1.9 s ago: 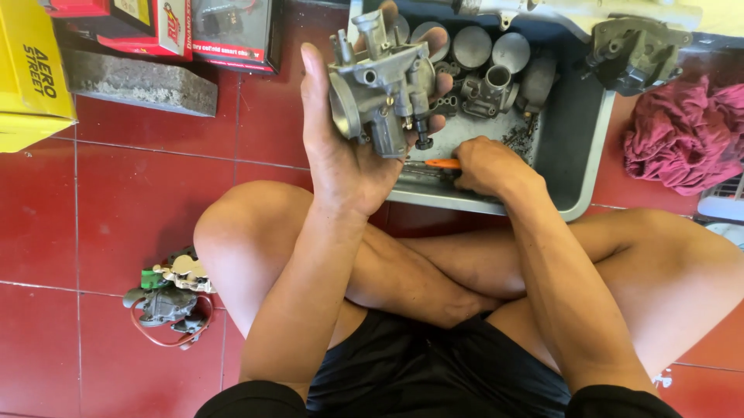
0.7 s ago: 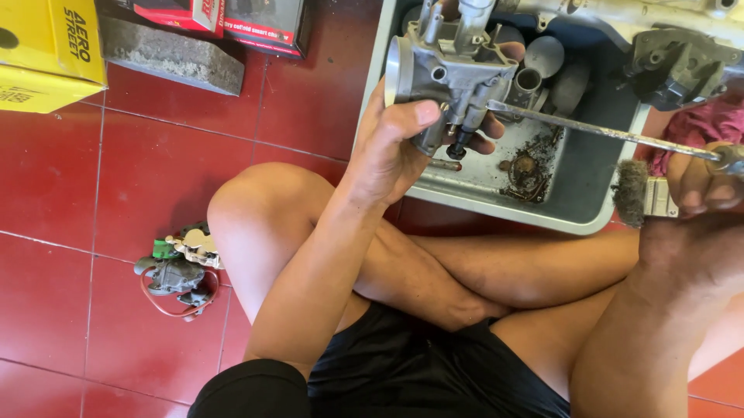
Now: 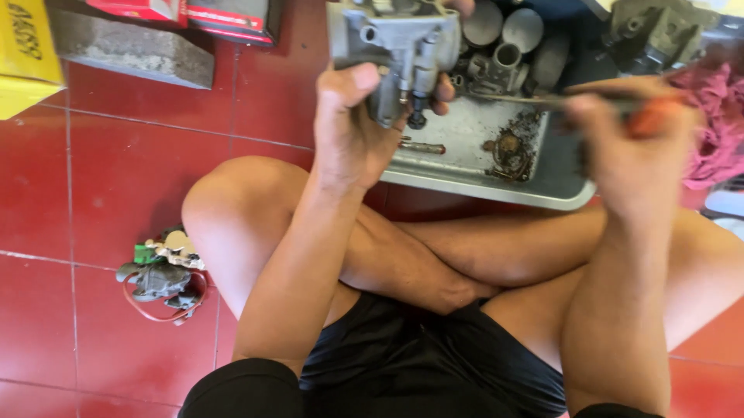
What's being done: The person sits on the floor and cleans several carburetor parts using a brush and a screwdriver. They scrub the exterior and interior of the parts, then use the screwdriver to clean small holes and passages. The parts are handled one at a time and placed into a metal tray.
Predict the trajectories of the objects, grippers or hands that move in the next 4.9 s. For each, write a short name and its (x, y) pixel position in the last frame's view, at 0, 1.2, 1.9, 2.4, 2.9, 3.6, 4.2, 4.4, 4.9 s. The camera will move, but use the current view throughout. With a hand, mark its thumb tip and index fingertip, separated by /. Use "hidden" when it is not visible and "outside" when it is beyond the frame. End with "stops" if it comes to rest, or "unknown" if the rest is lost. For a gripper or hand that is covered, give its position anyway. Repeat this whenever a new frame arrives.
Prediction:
silver carburetor body: (393, 49) (388, 56) (415, 55) (398, 63) (412, 76) (459, 92) (471, 106) (465, 101) (407, 69)
orange-handled brush: (637, 125) (517, 97) hidden hidden (562, 80) (586, 182) (584, 168) (575, 174) (681, 212)
long gray-handled screwdriver: (575, 103) (451, 165) stops
small brass-tipped tool: hidden hidden hidden hidden hidden (512, 119) (522, 134) (514, 127) (617, 119)
left hand: (376, 73)/(425, 32) (374, 84)/(420, 48) (408, 79)/(434, 48) (351, 58)/(430, 45) (409, 104)/(396, 20) (488, 131)/(440, 51) (498, 151)/(459, 76) (496, 145)/(452, 69) (360, 48)/(424, 26)
right hand: (578, 92)/(575, 102) (534, 120)/(532, 118) (380, 90)/(388, 101) (368, 79)/(370, 82) (494, 68)/(493, 60) (526, 128)/(541, 122) (553, 115)/(540, 172) (539, 121)/(527, 153) (635, 135)/(658, 124)

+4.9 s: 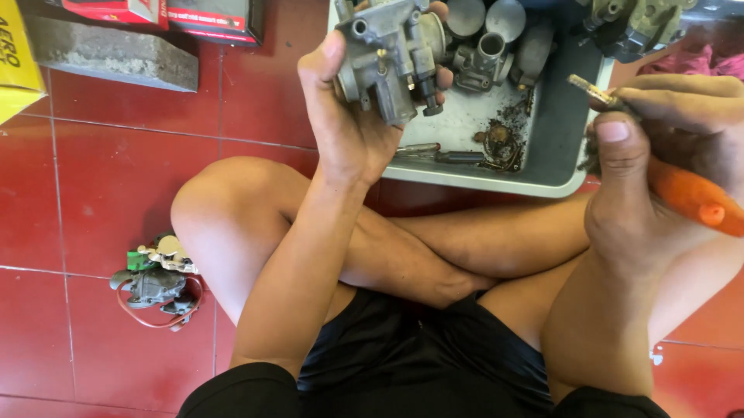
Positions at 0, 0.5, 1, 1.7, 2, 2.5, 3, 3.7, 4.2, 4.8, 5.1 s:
silver carburetor body: (389, 56) (402, 49) (408, 46) (413, 49) (411, 49) (413, 48) (415, 50) (476, 61) (467, 52) (466, 52) (453, 43)
orange-handled brush: (668, 186) (587, 179) (540, 186) (531, 187) (525, 195) (508, 197) (517, 201) (587, 150) (533, 166) (532, 164) (557, 158)
small brass-tipped tool: (601, 95) (508, 106) (466, 109) (466, 107) (458, 113) (445, 119) (454, 127) (533, 69) (475, 90) (472, 89) (488, 89)
left hand: (339, 35)/(404, 11) (321, 19)/(440, 2) (370, 34)/(449, 29) (375, 39)/(455, 39) (376, 38)/(453, 37) (373, 39)/(456, 37) (396, 55)/(430, 43) (428, 48)/(456, 51) (428, 50)/(434, 53) (433, 59)/(429, 44) (447, 67)/(409, 17)
right hand: (620, 110)/(642, 98) (527, 112)/(537, 99) (476, 127)/(491, 119) (473, 125)/(488, 120) (466, 131)/(481, 126) (451, 137)/(467, 132) (458, 139)/(475, 134) (555, 88)/(566, 87) (492, 105)/(503, 103) (486, 103)/(495, 103) (510, 94)/(518, 96)

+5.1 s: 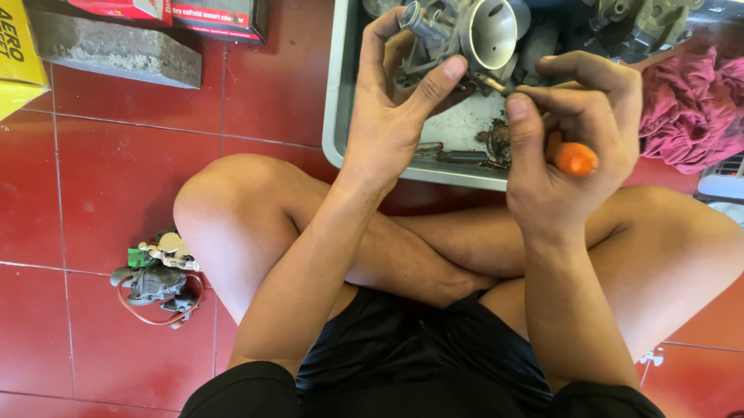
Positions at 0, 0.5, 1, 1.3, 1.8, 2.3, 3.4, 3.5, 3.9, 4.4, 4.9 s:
silver carburetor body: (463, 41) (468, 59) (487, 72) (473, 60) (478, 68) (470, 62) (434, 54) (428, 51) (395, 54) (373, 46) (369, 47)
orange-handled brush: (567, 157) (580, 183) (581, 200) (572, 178) (561, 141) (544, 141) (561, 95) (527, 98) (435, 136) (444, 133) (560, 130)
long gray-handled screwdriver: (445, 156) (445, 156) (445, 156) (445, 156) (445, 156) (445, 156) (445, 156) (445, 156) (445, 156) (445, 156) (501, 87)
small brass-tipped tool: (498, 87) (503, 99) (510, 108) (504, 104) hidden hidden hidden hidden hidden hidden hidden
left hand: (456, 65)/(418, 15) (436, 98)/(432, 30) (468, 115)/(455, 52) (466, 118)/(461, 64) (475, 118)/(478, 76) (463, 115)/(469, 60) (422, 56)/(413, 17) (420, 56)/(407, 12) (382, 50)/(378, 10) (269, 12)/(380, 8) (267, 10)/(401, 3)
right hand: (520, 92)/(528, 94) (531, 115)/(546, 99) (523, 126)/(541, 113) (508, 108)/(522, 105) (534, 87)/(512, 136) (519, 88)/(505, 122) (536, 85)/(550, 87) (509, 93)/(517, 91) (444, 160)/(447, 143) (461, 161)/(461, 145) (522, 102)/(525, 91)

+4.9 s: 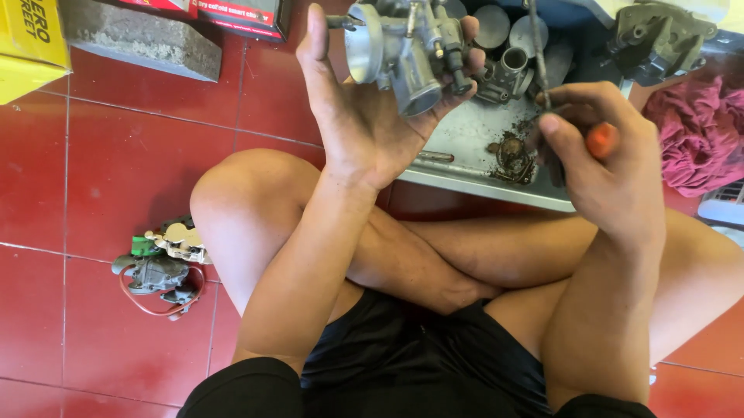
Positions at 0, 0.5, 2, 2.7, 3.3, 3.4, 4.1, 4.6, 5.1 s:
silver carburetor body: (407, 52) (400, 66) (461, 57) (445, 53) (473, 62) (474, 61) (447, 56) (458, 55) (467, 73)
orange-handled brush: (587, 144) (636, 202) (642, 152) (524, 161) stops
long gray-handled screwdriver: (545, 99) (554, 165) (684, 92) (588, 82) (662, 52) (546, 79) (529, 108) (592, 128) (586, 162)
left hand: (314, 10)/(442, 13) (303, 24)/(441, 23) (468, 71)/(443, 11) (455, 56)/(437, 17) (492, 93)/(469, 13) (493, 92)/(467, 12) (468, 78)/outside (479, 96)/outside (476, 109)/(484, 14)
right hand: (546, 115)/(548, 105) (546, 193)/(562, 163) (670, 87)/(622, 57) (524, 121)/(553, 58) (711, 74)/(664, 110) (660, 78)/(628, 98) (524, 115)/(543, 115) (590, 136)/(588, 76) (584, 164)/(565, 145)

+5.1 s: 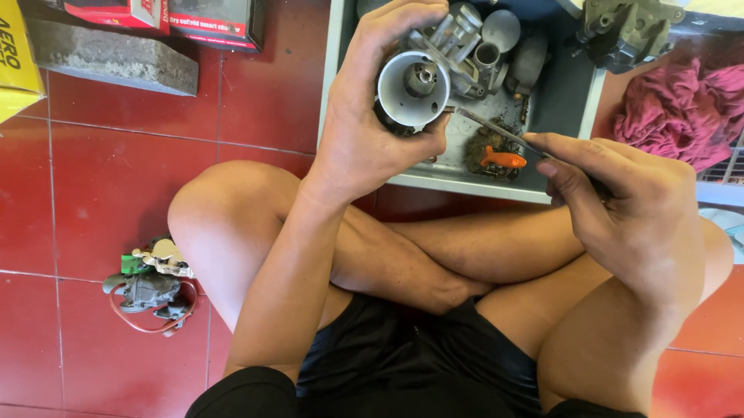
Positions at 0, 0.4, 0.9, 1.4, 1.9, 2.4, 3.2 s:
silver carburetor body: (425, 77) (428, 82) (445, 99) (408, 49) (413, 68) (422, 79) (441, 89)
long gray-handled screwdriver: (552, 158) (552, 161) (548, 161) (534, 105) (552, 116) (559, 123) (585, 135)
left hand: (440, 111)/(433, 17) (441, 117)/(443, 19) (432, 144)/(477, 47) (420, 89)/outside (420, 110)/(430, 12) (427, 121)/(439, 22) (446, 130)/(461, 37)
right hand: (555, 158)/(534, 140) (551, 165)/(543, 144) (540, 170)/(526, 147) (511, 97)/(504, 88) (512, 94)/(516, 105) (508, 104)/(515, 114) (491, 117)/(495, 117)

